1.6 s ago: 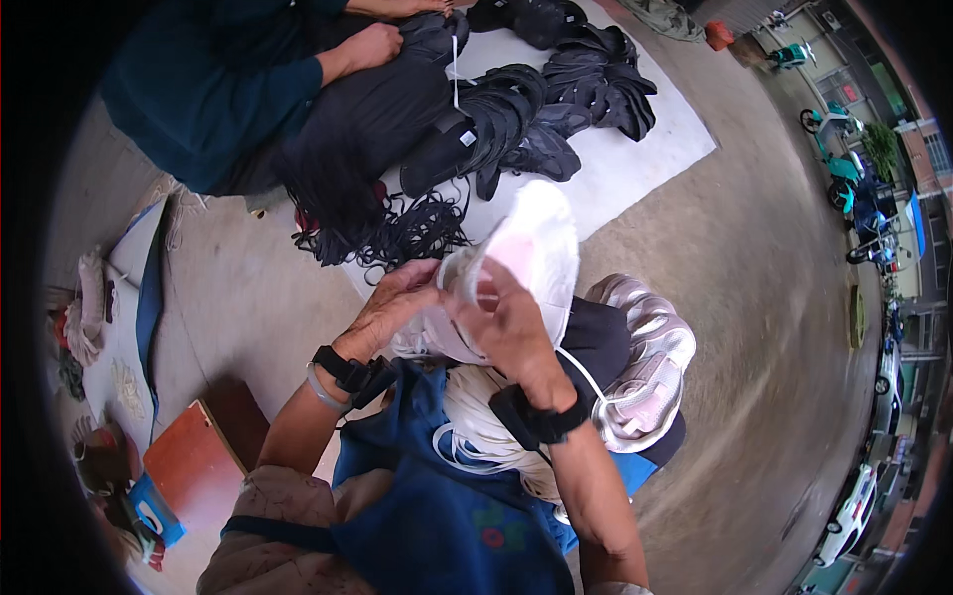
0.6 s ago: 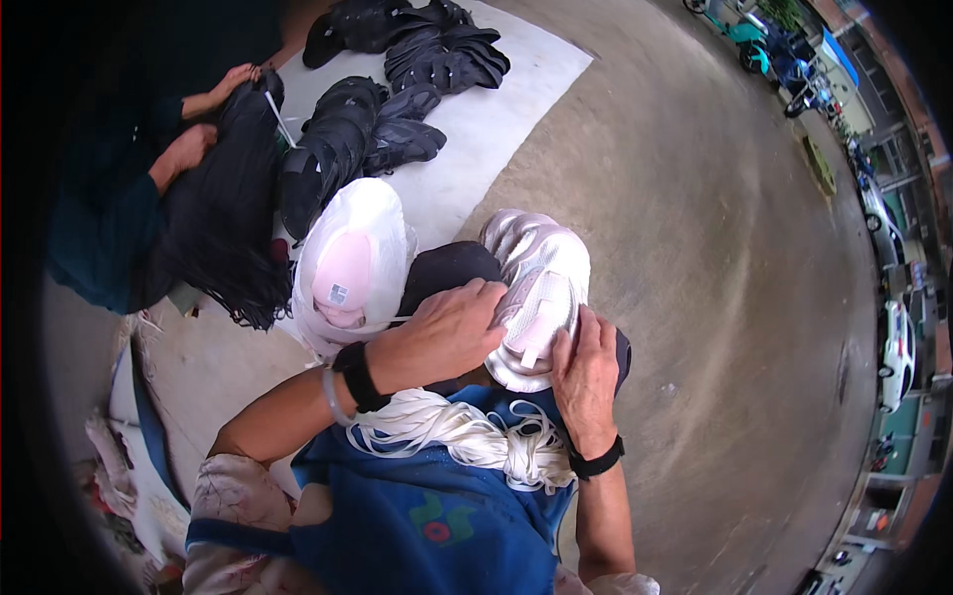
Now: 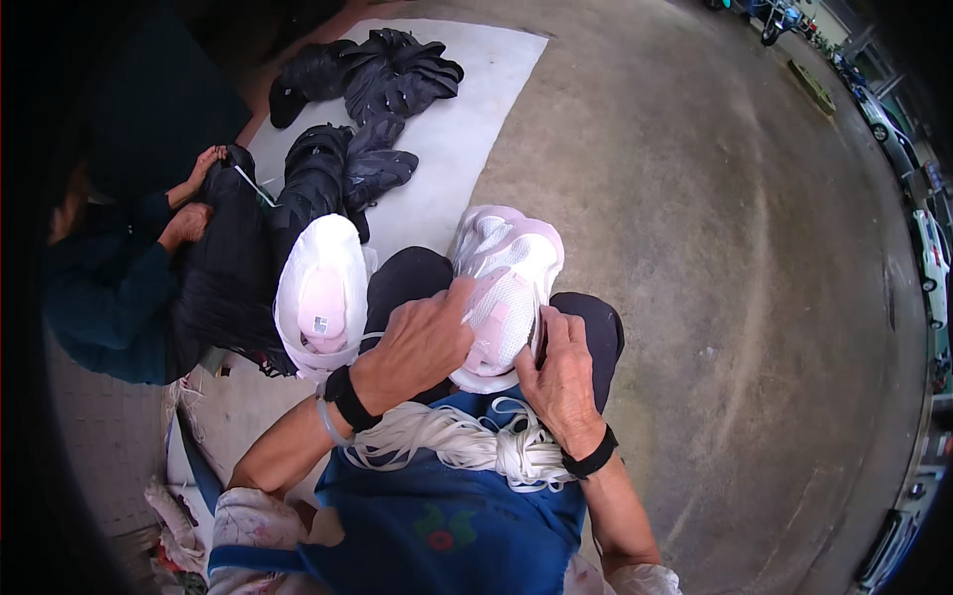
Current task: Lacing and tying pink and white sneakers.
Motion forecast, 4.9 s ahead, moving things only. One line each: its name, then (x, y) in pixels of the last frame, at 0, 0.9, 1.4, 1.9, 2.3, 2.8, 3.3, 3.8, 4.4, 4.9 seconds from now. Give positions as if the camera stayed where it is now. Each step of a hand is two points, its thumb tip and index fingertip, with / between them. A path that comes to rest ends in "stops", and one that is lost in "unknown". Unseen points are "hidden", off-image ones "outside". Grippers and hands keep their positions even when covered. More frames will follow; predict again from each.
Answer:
pink and white mesh sneaker upper: (506, 305) (510, 283) (514, 292) stops
single white shoelace: hidden hidden hidden (590, 449) (585, 442) (629, 418) (754, 432) (696, 269) (504, 367) (486, 326)
left hand: (450, 335)/(466, 287) (509, 381)/(517, 358) (483, 360)/(496, 290) (524, 452)/(543, 434) (533, 491)/(568, 448) (509, 479)/(541, 441) (525, 468)/(559, 434) (474, 335)/(547, 373) (362, 254)/(380, 259) (489, 365)/(490, 368)
right hand: (531, 346)/(544, 309) (536, 343)/(541, 312) (523, 340)/(535, 305) (603, 455)/(600, 449) (594, 440)/(600, 424) (701, 397)/(693, 398) (889, 456)/(889, 453) (506, 413)/(491, 403) (651, 376)/(642, 377) (478, 355)/(478, 355)

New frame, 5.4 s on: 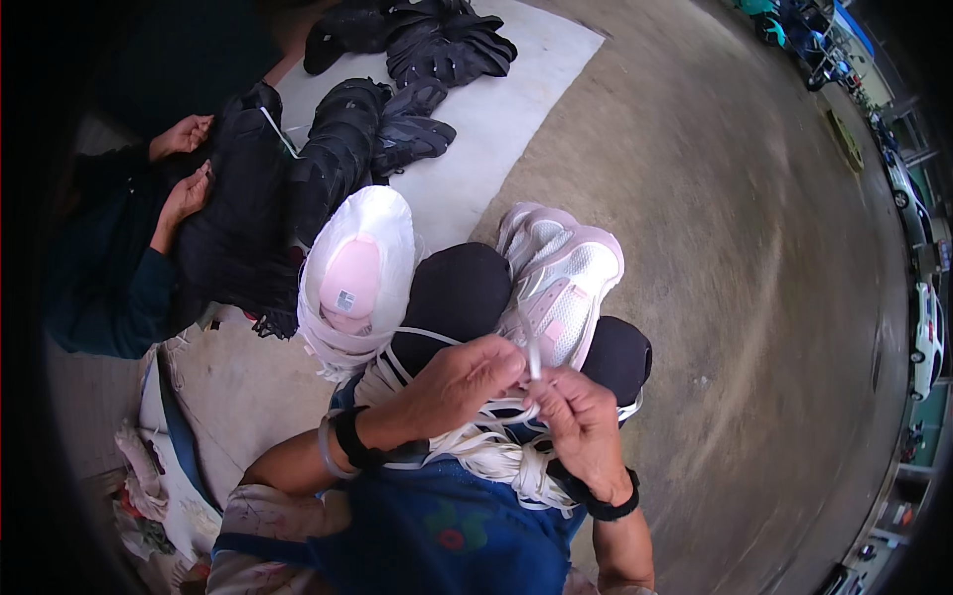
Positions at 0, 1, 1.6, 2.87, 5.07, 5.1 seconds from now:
single white shoelace: (532, 364) (580, 294) (582, 293) (551, 284) (565, 291) (565, 292)
left hand: (513, 364)/(522, 372) (547, 289)/(549, 281) (571, 293)/(569, 284) (558, 293)/(562, 272) stops
right hand: (532, 392)/(524, 378) (598, 313)/(599, 301) (598, 306)/(602, 299) (581, 305)/(585, 297) stops

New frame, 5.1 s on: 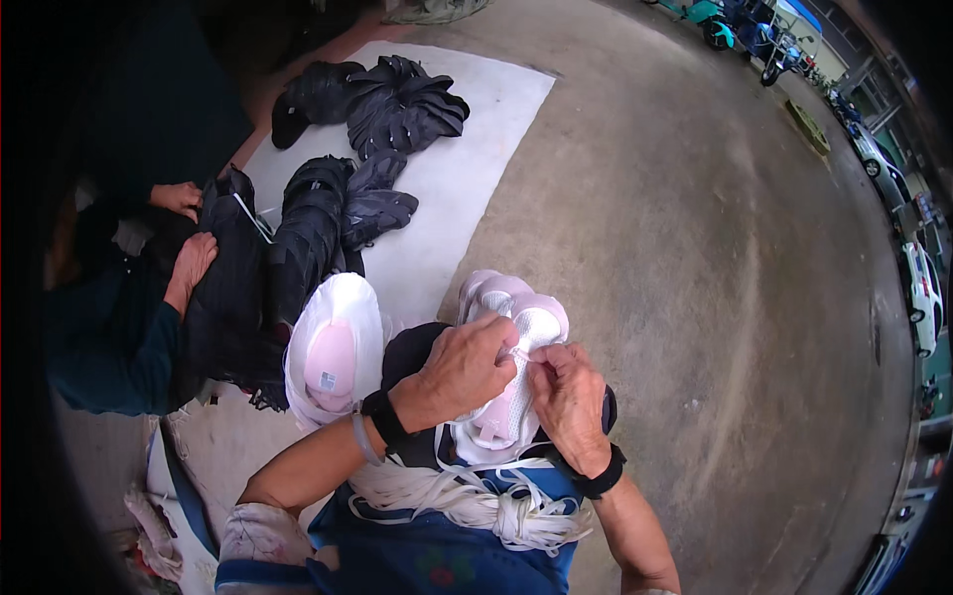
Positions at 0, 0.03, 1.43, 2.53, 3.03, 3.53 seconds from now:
single white shoelace: (518, 356) (519, 356) (470, 383) (490, 381) (312, 405) (285, 426)
left hand: (506, 356)/(508, 339) (506, 355)/(509, 339) (473, 323)/(483, 319) (491, 403)/(502, 406) (85, 402)/(115, 366) unknown
right hand: (538, 366)/(539, 358) (538, 365)/(540, 358) (506, 374)/(499, 364) (492, 388)/(484, 380) (567, 405)/(556, 404) (580, 400)/(571, 395)

